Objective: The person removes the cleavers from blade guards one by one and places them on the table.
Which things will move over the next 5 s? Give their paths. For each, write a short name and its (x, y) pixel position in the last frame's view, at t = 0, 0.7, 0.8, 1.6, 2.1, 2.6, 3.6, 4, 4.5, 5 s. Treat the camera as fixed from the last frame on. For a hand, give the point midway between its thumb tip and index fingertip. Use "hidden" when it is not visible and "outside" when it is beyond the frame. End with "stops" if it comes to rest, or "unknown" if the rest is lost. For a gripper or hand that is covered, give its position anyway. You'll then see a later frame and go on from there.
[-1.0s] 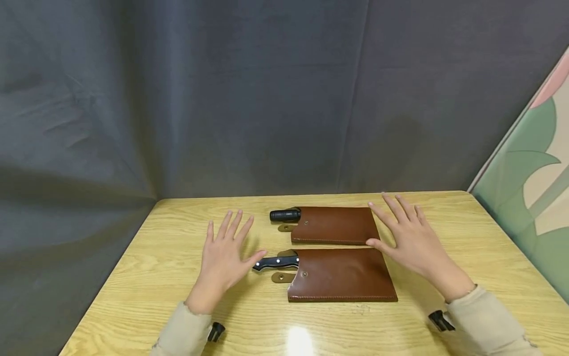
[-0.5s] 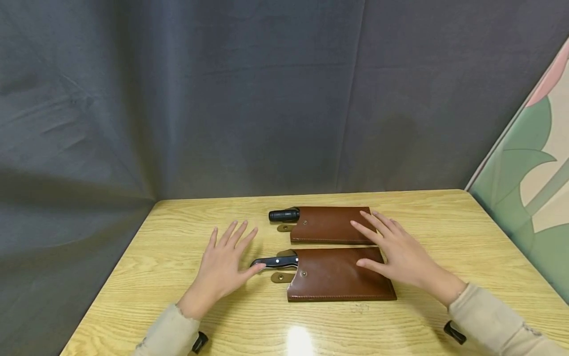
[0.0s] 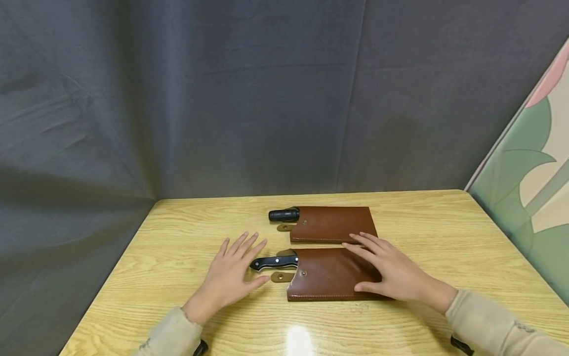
cleaver with black riveted handle: (279, 262) (279, 262) (279, 262) (282, 263) (286, 259) (284, 256) (284, 250) (281, 254) (275, 258) (267, 260)
brown leather blade guard: (339, 274) (339, 274) (339, 274) (338, 276) (340, 274) (336, 270) (339, 265) (341, 263) (346, 263) (351, 264)
left hand: (274, 259) (277, 262) (278, 262) (287, 261) (288, 261) (289, 258) (277, 251) (267, 250) (253, 251) (234, 253)
right hand: (355, 266) (353, 279) (353, 279) (351, 280) (355, 277) (353, 274) (355, 270) (357, 270) (361, 271) (368, 273)

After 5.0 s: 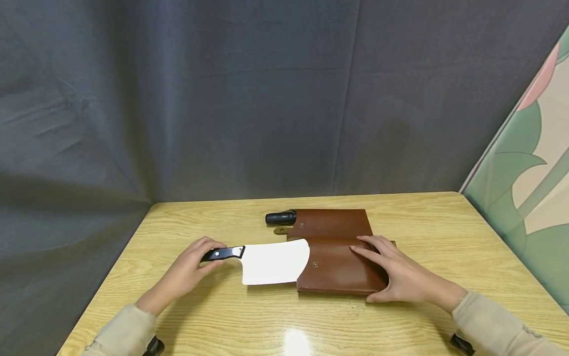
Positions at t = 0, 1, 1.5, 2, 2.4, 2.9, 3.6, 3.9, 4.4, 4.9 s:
cleaver with black riveted handle: (263, 262) (229, 269) stops
left hand: (231, 256) (192, 268) (197, 268) (200, 266) (198, 266) (204, 259) (230, 250) (239, 250) (247, 247) (253, 245)
right hand: (364, 274) (368, 280) (364, 280) (364, 280) (364, 281) (365, 281) (356, 250) (351, 235) (343, 226) (342, 226)

